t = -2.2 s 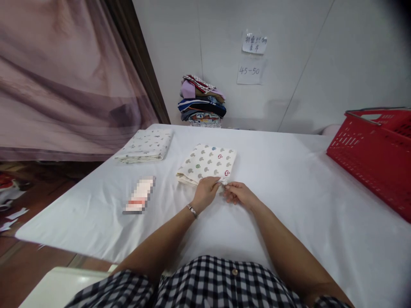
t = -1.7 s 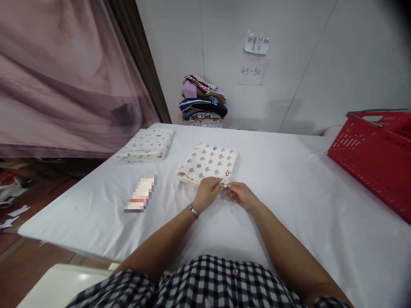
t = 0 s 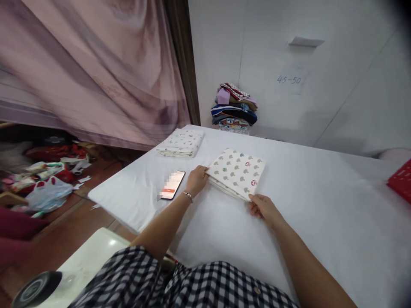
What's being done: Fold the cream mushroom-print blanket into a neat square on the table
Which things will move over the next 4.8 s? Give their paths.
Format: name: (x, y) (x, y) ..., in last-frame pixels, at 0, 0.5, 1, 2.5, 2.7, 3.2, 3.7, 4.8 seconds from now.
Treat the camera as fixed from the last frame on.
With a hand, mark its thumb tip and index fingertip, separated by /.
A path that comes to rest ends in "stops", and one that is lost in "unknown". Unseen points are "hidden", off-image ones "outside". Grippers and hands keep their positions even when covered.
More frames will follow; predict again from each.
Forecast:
left hand: (204, 174)/(208, 170) (202, 177)/(206, 173) (220, 175)/(219, 168) (243, 185)/(242, 190) (243, 186)/(243, 189) (242, 187)/(245, 190) (241, 191)/(250, 185) (247, 197)/(251, 190)

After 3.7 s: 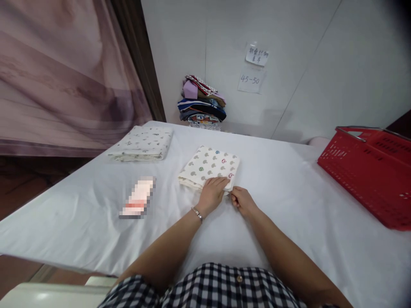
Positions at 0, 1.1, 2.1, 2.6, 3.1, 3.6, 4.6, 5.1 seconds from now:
left hand: (222, 188)/(230, 181) (228, 193)/(231, 186) (223, 196)/(229, 189) (193, 186)/(200, 177) (181, 183)/(189, 175) (182, 184)/(191, 176) (226, 198)/(230, 184) (219, 189)/(225, 179)
right hand: (229, 190)/(233, 195) (230, 195)/(235, 200) (229, 192)/(238, 180) (229, 192)/(238, 180) (226, 193)/(235, 180) (230, 192)/(237, 181) (230, 188)/(236, 180) (237, 186)/(238, 180)

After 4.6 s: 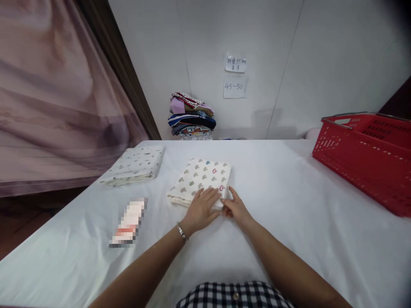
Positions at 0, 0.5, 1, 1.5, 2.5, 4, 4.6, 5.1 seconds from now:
left hand: (218, 209)/(221, 194) (211, 201)/(216, 189) (212, 203)/(217, 191) (211, 202)/(216, 190) (214, 204)/(216, 192) (216, 206)/(220, 200) (216, 211)/(221, 207) (207, 199)/(207, 203)
right hand: (221, 198)/(230, 188) (230, 194)/(231, 188) (219, 204)/(223, 210) (224, 197)/(225, 203) (220, 202)/(221, 204) (223, 202)/(223, 205) (220, 199)/(220, 205) (219, 205)/(223, 207)

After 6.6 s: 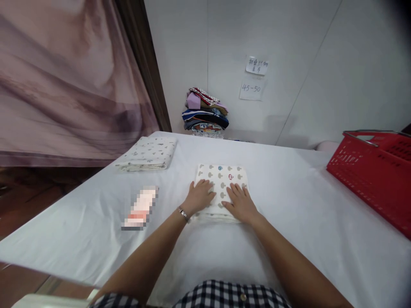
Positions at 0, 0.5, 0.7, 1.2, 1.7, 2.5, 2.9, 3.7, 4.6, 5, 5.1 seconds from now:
cream mushroom-print blanket: (222, 188) (223, 190) (223, 191) (224, 191) (226, 193) (228, 181) stops
left hand: (215, 193)/(215, 185) (219, 186)/(217, 176) (219, 186)/(217, 176) (210, 170)/(205, 164) (212, 168)/(204, 167) (201, 167)/(193, 168) (200, 171)/(196, 170) (193, 186)/(192, 176) (189, 186)/(193, 180) (192, 181)/(195, 173) (205, 180)/(205, 172)
right hand: (224, 202)/(228, 189) (224, 185)/(228, 173) (229, 181)/(233, 172) (229, 181)/(234, 172) (245, 202)/(253, 191) (250, 173)/(252, 163) (233, 191)/(232, 184) (233, 214)/(226, 201) (234, 215)/(226, 205) stops

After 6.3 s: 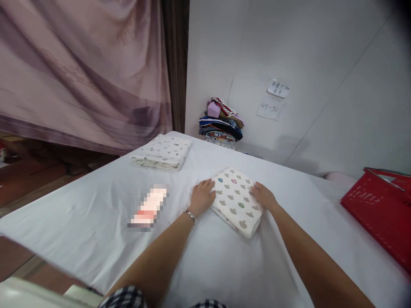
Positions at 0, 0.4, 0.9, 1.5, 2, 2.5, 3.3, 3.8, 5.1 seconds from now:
cream mushroom-print blanket: (238, 198) (238, 200) (238, 216) (239, 220) (241, 221) (242, 226) (240, 191) stops
left hand: (213, 192)/(215, 183) (214, 191)/(214, 182) (213, 189)/(205, 178) (217, 230)/(208, 208) (221, 236)/(210, 213) (219, 231)/(209, 212) (222, 189)/(210, 175) (213, 198)/(210, 193) (222, 214)/(225, 209)
right hand: (252, 189)/(253, 185) (253, 192)/(257, 192) (261, 222)/(265, 229) (267, 231)/(262, 230) (271, 234)/(268, 223) (273, 233)/(272, 221) (263, 200)/(270, 194) (269, 219)/(271, 208) (247, 228)/(242, 217)

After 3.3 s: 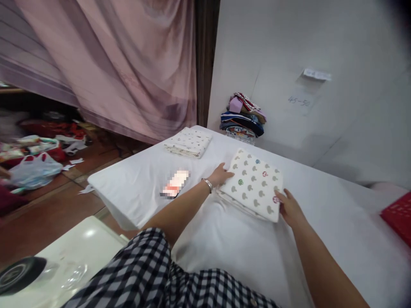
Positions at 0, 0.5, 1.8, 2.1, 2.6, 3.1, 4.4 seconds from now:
left hand: (235, 177)/(225, 164) (226, 184)/(224, 180) (232, 198)/(237, 195) (236, 199)/(239, 195) (237, 201)/(239, 196) (236, 202)/(238, 195) (231, 193)/(232, 193)
right hand: (275, 193)/(285, 190) (279, 212)/(284, 203) (256, 215)/(251, 205) (258, 214)/(253, 208) (253, 215)/(251, 204) (253, 215)/(250, 204) (241, 209)/(244, 195)

